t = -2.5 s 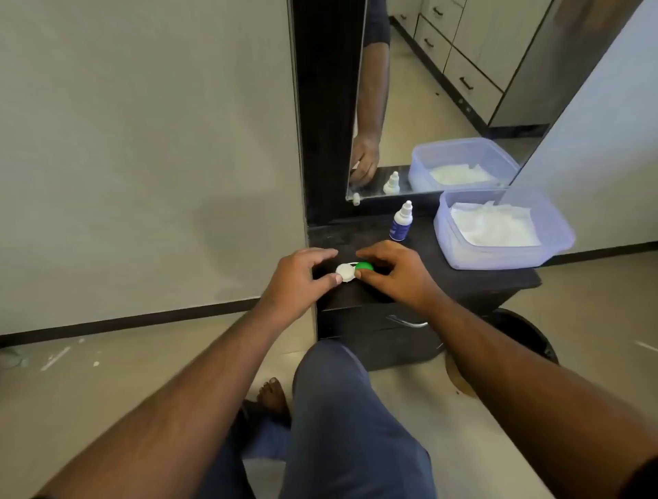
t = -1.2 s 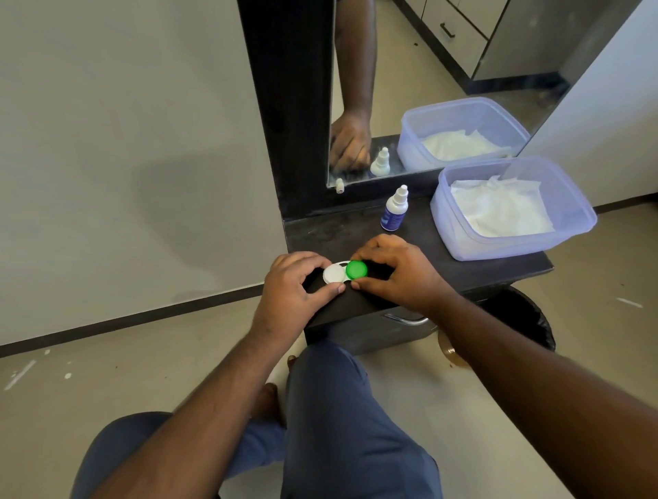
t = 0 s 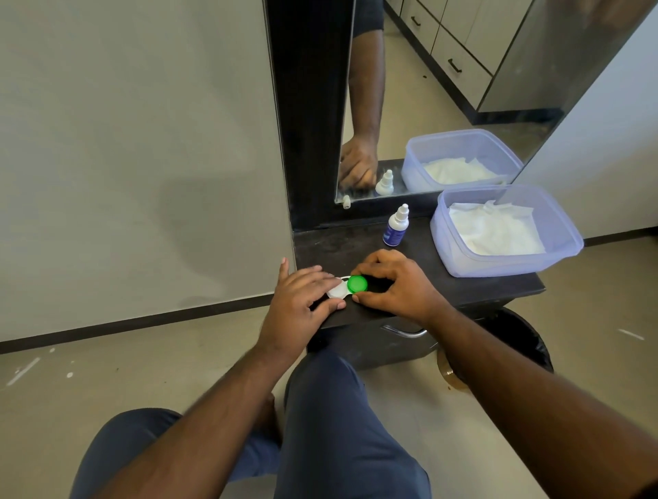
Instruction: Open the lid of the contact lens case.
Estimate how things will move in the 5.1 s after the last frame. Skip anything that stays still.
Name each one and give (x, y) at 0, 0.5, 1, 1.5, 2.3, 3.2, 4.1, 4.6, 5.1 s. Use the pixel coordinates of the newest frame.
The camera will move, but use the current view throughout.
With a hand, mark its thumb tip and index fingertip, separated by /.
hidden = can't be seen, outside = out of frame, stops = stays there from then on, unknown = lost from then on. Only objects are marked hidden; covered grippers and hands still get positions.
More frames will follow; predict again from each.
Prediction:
white contact lens case: (345, 288) (345, 289) (345, 288) (343, 290) (343, 292) (343, 291) (345, 291) (345, 291) (366, 300)
green lens case lid: (357, 284) (357, 285) (357, 286) (355, 287) (355, 290) (355, 288) (355, 248) stops
clear lens case lid: (337, 289) (324, 258) (326, 251) stops
left hand: (342, 300)/(339, 276) (323, 242)/(321, 254) (329, 236)/(318, 248) (348, 306)/(338, 274) (346, 305)/(339, 282) (348, 306)/(336, 287) (345, 306)/(336, 285) (345, 305)/(335, 285) (363, 312)/(358, 286)
right hand: (354, 296)/(349, 272) (354, 296)/(349, 273) (353, 298)/(349, 276) (350, 301)/(348, 277) (357, 302)/(345, 281) (352, 307)/(341, 263) (365, 236)/(360, 249) (360, 237)/(356, 250) (383, 312)/(384, 277)

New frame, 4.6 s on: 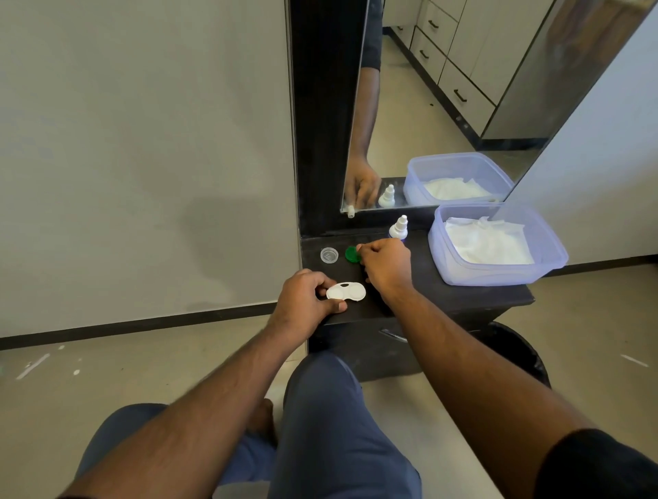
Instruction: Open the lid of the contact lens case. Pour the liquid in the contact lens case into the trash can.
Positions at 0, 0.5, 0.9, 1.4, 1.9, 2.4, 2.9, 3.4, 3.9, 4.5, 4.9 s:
white contact lens case: (347, 292) (365, 301) (453, 318) (593, 335) (556, 356) (543, 363) (550, 361) (558, 359) (568, 356) (426, 309) (392, 295)
left hand: (346, 305)/(337, 287) (362, 311)/(358, 287) (447, 334)/(447, 302) (560, 318)/(564, 309) (527, 306)/(539, 310) (517, 308)/(538, 311) (521, 305)/(534, 311) (525, 310)/(534, 313) (516, 321)/(524, 319) (403, 292)/(409, 291) (391, 289)/(392, 291)
right hand: (362, 245)/(358, 256) (380, 313)/(383, 281) (457, 333)/(461, 305) (584, 346)/(599, 332) (554, 363)/(561, 354) (548, 371)/(543, 355) (553, 348)/(542, 334) (570, 350)/(566, 342) (565, 370)/(572, 352) (427, 327)/(433, 297) (418, 305)/(423, 276)

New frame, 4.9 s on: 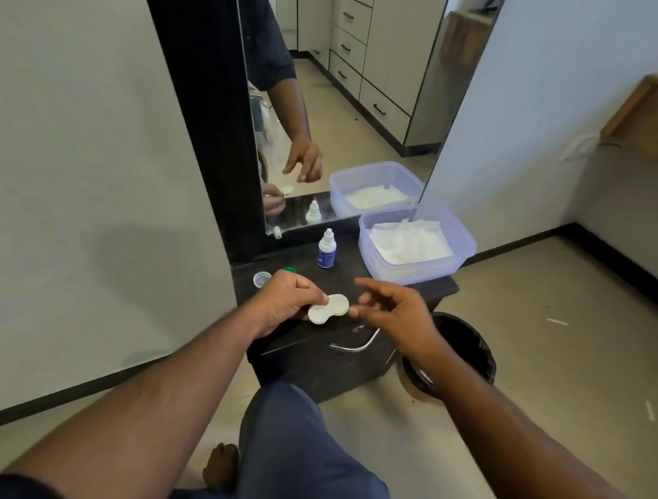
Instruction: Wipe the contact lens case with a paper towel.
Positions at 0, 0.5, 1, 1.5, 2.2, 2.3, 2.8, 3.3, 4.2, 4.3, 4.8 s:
white contact lens case: (328, 309) (327, 304) (325, 305) (322, 307) (292, 326) (292, 324) (281, 328) (286, 326) (286, 328) (289, 328) (282, 329)
white paper towel: (410, 242) (394, 242) (391, 242) (401, 221) (334, 327) (329, 331) (294, 318) (292, 357) (295, 363) (301, 356) (297, 365)
left hand: (327, 303)/(327, 305) (323, 297)/(323, 301) (323, 296)/(320, 302) (321, 300)/(316, 306) (291, 320)/(281, 326) (292, 318)/(284, 323) (289, 315)/(284, 320) (287, 320)/(282, 321) (287, 322)/(284, 322) (289, 322)/(287, 320) (286, 321)/(281, 322)
right hand: (353, 315)/(353, 285) (403, 254)/(401, 247) (396, 247)/(402, 241) (427, 204)/(420, 200) (335, 303)/(331, 295) (324, 307)/(330, 300) (301, 345)/(290, 329) (287, 339)/(282, 323) (291, 343)/(280, 323) (298, 348)/(286, 327) (293, 344)/(276, 332)

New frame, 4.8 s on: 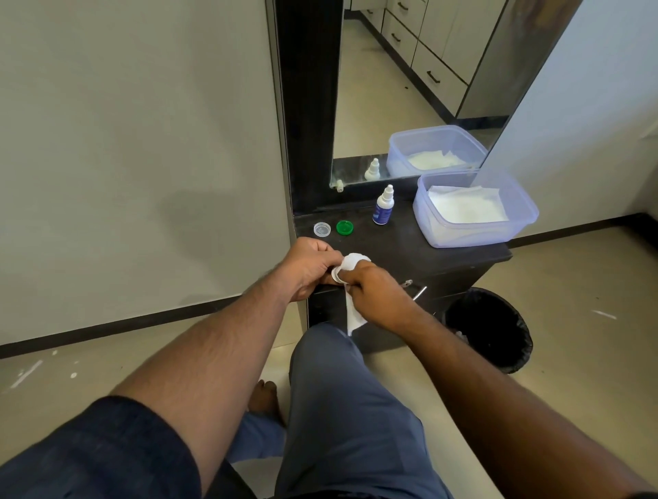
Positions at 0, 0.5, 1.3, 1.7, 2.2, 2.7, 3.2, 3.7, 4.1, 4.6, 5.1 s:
white contact lens case: (341, 272) (343, 273) (345, 272) (345, 273) (346, 269) (347, 265) (348, 261) (355, 255) (347, 252) (350, 260) (346, 275)
white paper towel: (354, 303) (355, 259) (374, 277) (360, 267) (347, 285) (345, 281) (340, 276) (348, 280) (355, 290) (371, 255) (359, 287)
right hand: (352, 285)/(336, 273) (358, 282)/(341, 266) (366, 256)/(376, 247) (353, 276)/(353, 259) (362, 281)/(346, 273) (362, 278)/(354, 273) (351, 287)/(343, 274) (370, 291)/(362, 278) (351, 271)/(349, 267) (376, 259)/(365, 249) (377, 271)/(357, 272)

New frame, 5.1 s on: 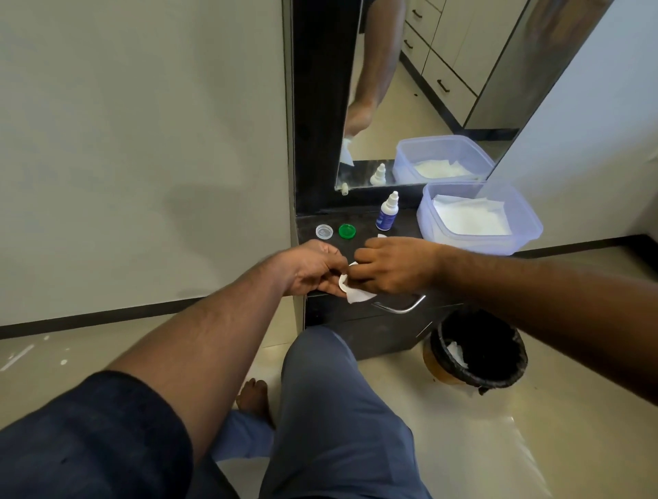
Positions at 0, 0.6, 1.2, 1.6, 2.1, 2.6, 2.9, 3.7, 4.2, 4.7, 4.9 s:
white paper towel: (358, 292) (347, 295) (381, 258) (366, 285) (367, 293) (368, 302) (396, 264) (364, 275) (369, 289) (357, 263) (370, 275)
left hand: (348, 272)/(349, 270) (349, 278)/(344, 270) (350, 279)/(346, 273) (351, 280)/(356, 277) (351, 280)/(352, 280) (349, 285)/(349, 283) (344, 284)/(345, 281) stops
right hand: (378, 278)/(357, 277) (367, 304)/(351, 294) (389, 267)/(379, 257) (396, 280)/(365, 275) (377, 299)/(368, 290) (369, 285)/(368, 274) (388, 258)/(385, 251) (353, 279)/(350, 264) (355, 271)/(366, 271) (357, 267)/(367, 259) (352, 279)/(366, 259)

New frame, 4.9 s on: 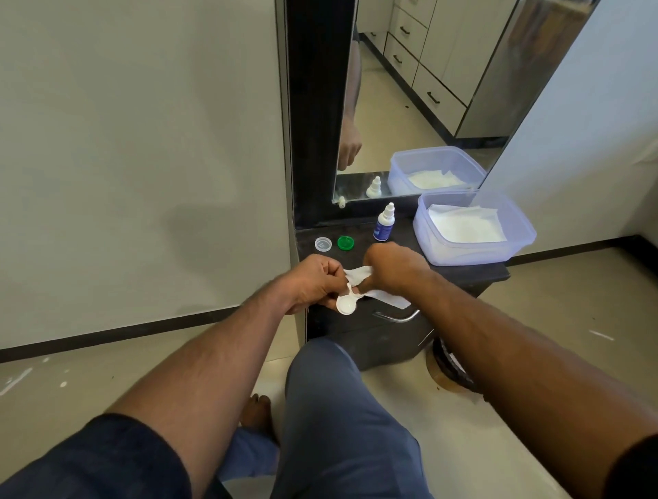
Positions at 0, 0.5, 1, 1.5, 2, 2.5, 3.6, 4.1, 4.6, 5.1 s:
white contact lens case: (349, 300) (347, 297) (353, 293) (347, 297) (344, 299) hidden (344, 295) (347, 284) (347, 290) (344, 291)
white paper towel: (370, 285) (356, 274) (395, 251) (369, 290) (362, 304) (356, 300) (354, 302) (350, 309) (376, 301) (362, 309)
right hand: (353, 290)/(365, 269) (360, 280)/(366, 280) (387, 246)/(391, 242) (362, 277)/(358, 285) (354, 282)/(347, 277) (363, 273)/(359, 272) (369, 279)/(366, 290) (371, 298)/(366, 299) (378, 285)/(366, 279) (372, 299)/(365, 292)

